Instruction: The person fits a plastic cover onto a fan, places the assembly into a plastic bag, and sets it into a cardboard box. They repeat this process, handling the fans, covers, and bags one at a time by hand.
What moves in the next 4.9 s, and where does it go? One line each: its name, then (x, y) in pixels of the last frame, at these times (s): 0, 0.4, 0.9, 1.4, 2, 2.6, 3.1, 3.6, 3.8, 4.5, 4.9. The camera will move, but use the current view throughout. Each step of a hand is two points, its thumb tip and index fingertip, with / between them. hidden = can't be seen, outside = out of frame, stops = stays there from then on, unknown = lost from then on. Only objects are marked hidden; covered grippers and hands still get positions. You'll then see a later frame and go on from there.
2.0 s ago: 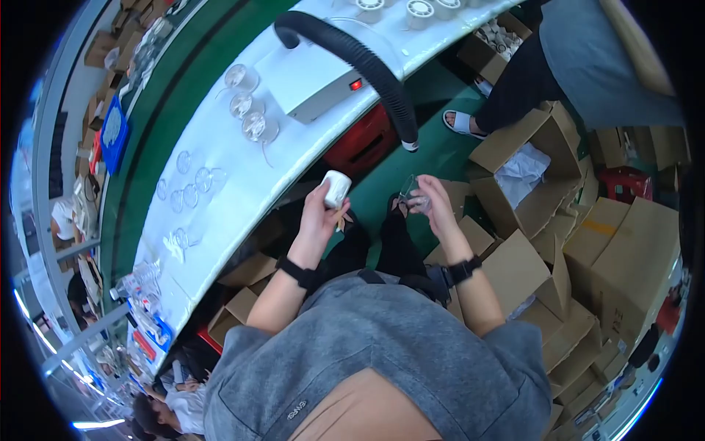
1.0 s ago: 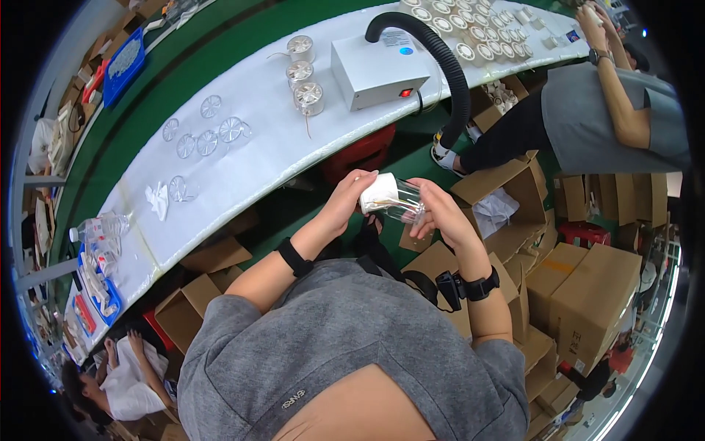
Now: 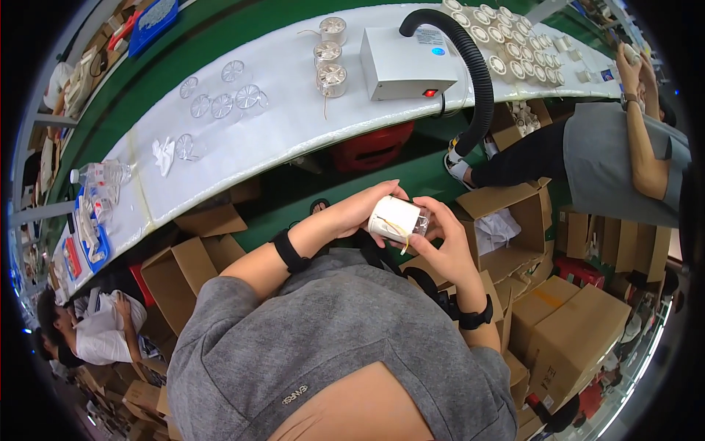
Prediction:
white cylindrical fan: (394, 219) (417, 217) (433, 215) (398, 195) (192, 94) (185, 58) (169, 95) (141, 73) (173, 30) (167, 40) (167, 40)
clear plastic cover: (418, 223) (430, 219) (441, 216) (403, 195) (193, 91) (185, 57) (170, 94) (142, 70) (173, 30) (167, 39) (167, 39)
fan with clear cover: (333, 30) (333, 30) (333, 30) (333, 30) (333, 30) (325, 7) outside (180, 15) stops
fan with clear cover: (328, 54) (328, 54) (328, 54) (328, 54) (328, 54) (317, 20) (264, 16) (184, 25) stops
fan with clear cover: (332, 79) (332, 79) (332, 79) (332, 79) (332, 79) (332, 79) (332, 79) (332, 79) (332, 79) (321, 75) (239, 19)
left hand: (394, 182)/(408, 200) (406, 180)/(417, 197) (413, 181)/(427, 181) (374, 157)/(395, 146) (219, 92)/(240, 89) (197, 72)/(215, 63) (176, 113)/(193, 100) (169, 92)/(189, 73) (172, 116)/(193, 98) (193, 118)/(209, 115) (182, 148)/(196, 144)
right hand: (412, 239)/(419, 198) (423, 239)/(428, 195) (432, 238)/(438, 193) (402, 215)/(406, 170) (312, 40)/(340, 9) (314, 22)/(322, 2) (247, 5)/outside (191, 73)/(170, 62) (210, 34)/(201, 21) (323, 83)/(335, 60) (241, 27)/(243, 11)

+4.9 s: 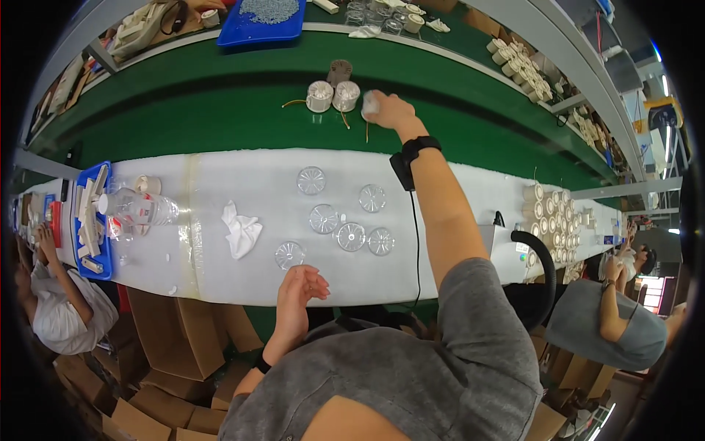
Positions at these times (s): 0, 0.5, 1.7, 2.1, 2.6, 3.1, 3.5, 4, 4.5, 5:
fan with clear cover: (373, 106) (310, 88) stops
white cylindrical fan: hidden hidden (540, 323) (478, 306) (474, 300) (467, 303) (447, 302) (376, 326) (414, 288) (442, 290)
white cylindrical fan: hidden hidden (547, 240) (547, 240) (542, 231) (587, 253) (558, 337) (437, 206) (429, 200) (429, 200)
white cylindrical fan: hidden hidden hidden hidden (536, 218) hidden hidden hidden (436, 224) (436, 224)
white cylindrical fan: hidden hidden hidden hidden hidden hidden hidden hidden (541, 211) (527, 204)
left hand: (299, 271)/(316, 271) (375, 213)/(372, 188) (548, 293)/(545, 289) (475, 288)/(488, 284) (470, 284)/(480, 280) (463, 285)/(474, 285) (445, 294)/(453, 286) (367, 319)/(372, 295) (408, 275)/(416, 266) (434, 280)/(438, 269)
right hand: (370, 117)/(377, 95) (594, 349)/(613, 320) (548, 340)/(552, 307) (527, 244)/(543, 232) (515, 234)/(531, 213) (565, 248)/(581, 238) (522, 341)/(547, 301) (430, 218)/(453, 187) (545, 229)/(561, 213) (516, 204)/(531, 196)

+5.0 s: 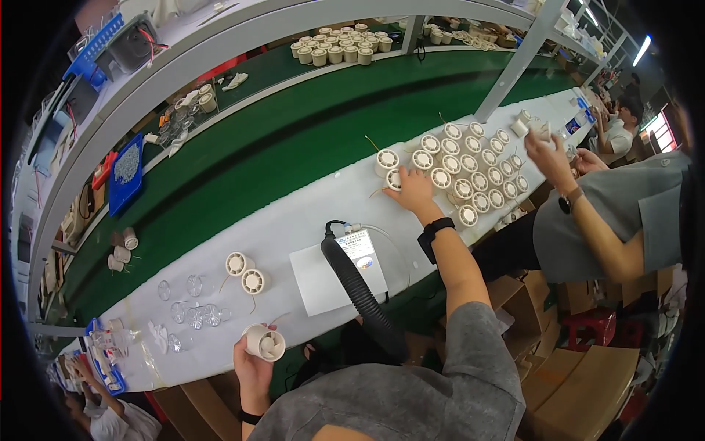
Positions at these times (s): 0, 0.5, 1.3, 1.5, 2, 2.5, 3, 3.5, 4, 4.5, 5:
white cylindrical fan: (266, 343) (262, 343) (256, 349) (259, 347) (262, 347) (266, 349) (269, 342) (264, 346) (259, 346) (265, 357) (253, 364)
white cylindrical fan: (395, 181) (298, 175) (265, 246) stops
white cylindrical fan: hidden (333, 201) (286, 233) stops
white cylindrical fan: (387, 162) (387, 162) (387, 162) (385, 163) (390, 162) (389, 161) (369, 144) (313, 184) (309, 206) stops
white cylindrical fan: hidden hidden hidden hidden hidden hidden (373, 164) (347, 165) (354, 153) (357, 150) (338, 179)
left hand: (240, 338)/(253, 325) (237, 341)/(251, 328) (238, 354)/(246, 339) (240, 351)/(249, 337) (242, 350)/(251, 337) (247, 354)/(256, 340) (252, 346)/(260, 332) (244, 350)/(255, 336) (244, 351)/(258, 333) (247, 360)/(261, 347) (237, 366)/(254, 355)
right hand: (386, 190)/(402, 166) (300, 193)/(310, 145) (357, 132)/(365, 102) (389, 173)/(395, 136) (391, 175)/(403, 148) (392, 171)/(405, 147) (373, 152)/(387, 129) (320, 195)/(328, 169) (356, 167)/(347, 131) (361, 158)/(358, 134) (341, 193)/(340, 164)

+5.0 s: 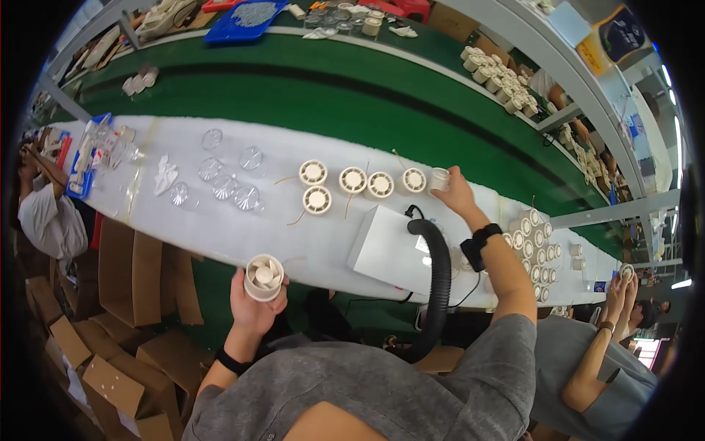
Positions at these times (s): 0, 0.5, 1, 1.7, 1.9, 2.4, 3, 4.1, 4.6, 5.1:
white cylindrical fan: (263, 277) (201, 280) (167, 278) (200, 276) (229, 303) (356, 332) (366, 352) (308, 348) (309, 380) (200, 363)
white cylindrical fan: (439, 180) (442, 194) stops
clear plastic cover: (248, 197) (248, 197) (248, 197) (271, 236) (300, 361) outside outside (368, 336) (350, 388) (239, 371)
left hand: (243, 266)/(273, 269) (223, 248)/(252, 244) (188, 258)/(207, 267) (208, 245)/(226, 261) (241, 256)/(250, 280) (348, 298)/(354, 305) (361, 321)/(362, 330) (301, 308)/(309, 308) (306, 337)/(309, 321) (256, 331)/(258, 310)
right hand: (433, 192)/(449, 171) (437, 197)/(443, 160) (275, 230)/(298, 192) (260, 255)/(287, 234) (301, 372)/(316, 330) outside/(371, 424) outside/(384, 427) (383, 332)/(366, 326) (376, 370)/(359, 361) (296, 358)/(296, 337)

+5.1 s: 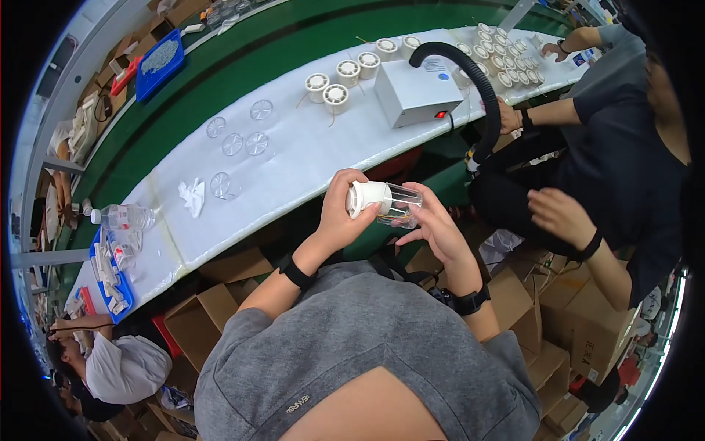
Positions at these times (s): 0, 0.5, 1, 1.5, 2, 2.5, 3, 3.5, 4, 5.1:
white cylindrical fan: (369, 200) (349, 220) (362, 218) (372, 217) (368, 203) (360, 116) stops
white cylindrical fan: (317, 86) (317, 86) (317, 86) (317, 86) (317, 86) (317, 86) (316, 81) (271, 207) (233, 226) (368, 217)
clear plastic cover: (401, 206) (377, 225) (379, 221) (380, 218) (373, 202) (360, 115) (358, 110) stops
clear plastic cover: (257, 143) (257, 143) (257, 143) (257, 143) (257, 143) (257, 143) (257, 143) (257, 143) (268, 133) (469, 238)
left hand: (375, 205)/(364, 181) (339, 213)/(349, 193) (336, 218)/(358, 188) (327, 198)/(371, 180) (327, 199)/(363, 164) (274, 149)/(248, 132) (264, 158)/(256, 149) (247, 197)/(272, 182) (215, 224)/(238, 208) (354, 197)/(381, 197)
right hand: (425, 191)/(408, 185) (387, 223)/(376, 209) (374, 246)/(377, 196) (381, 246)/(385, 192) (373, 222)/(376, 178) (353, 116)/(364, 87) (316, 95)/(314, 72) (296, 174)/(278, 151) (270, 152)/(274, 123) (471, 221)/(453, 225)

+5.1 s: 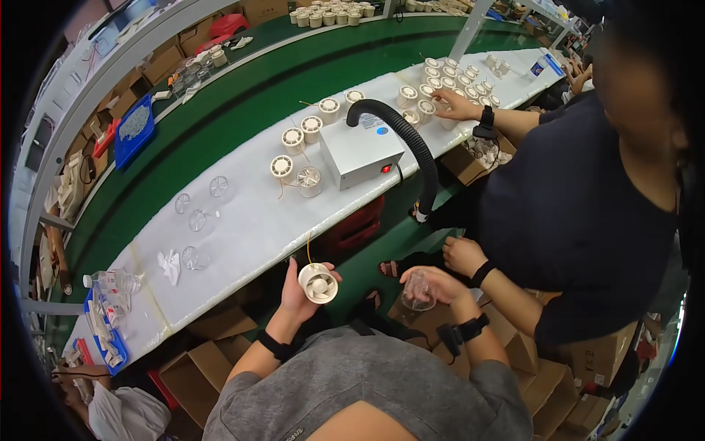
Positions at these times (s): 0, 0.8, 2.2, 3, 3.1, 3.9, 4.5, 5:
white cylindrical fan: (318, 283) (391, 239) (387, 263) (320, 298) (329, 291) (360, 280) (365, 292) (387, 303)
clear plastic cover: (419, 291) (463, 325) (447, 291) (410, 248) (413, 255) (389, 287) (387, 297) (395, 305)
left hand: (303, 267)/(328, 264) (381, 232)/(394, 234) (386, 251)/(381, 254) (312, 286)/(315, 286) (321, 279)/(324, 279) (354, 267)/(360, 259) (355, 279)/(363, 265) (361, 303)/(389, 272)
right hand: (421, 274)/(404, 280) (479, 315)/(456, 306) (464, 276)/(445, 269) (417, 239)/(415, 236) (418, 245)/(419, 240) (382, 302)/(396, 268) (381, 315)/(391, 275) (388, 324)/(397, 281)

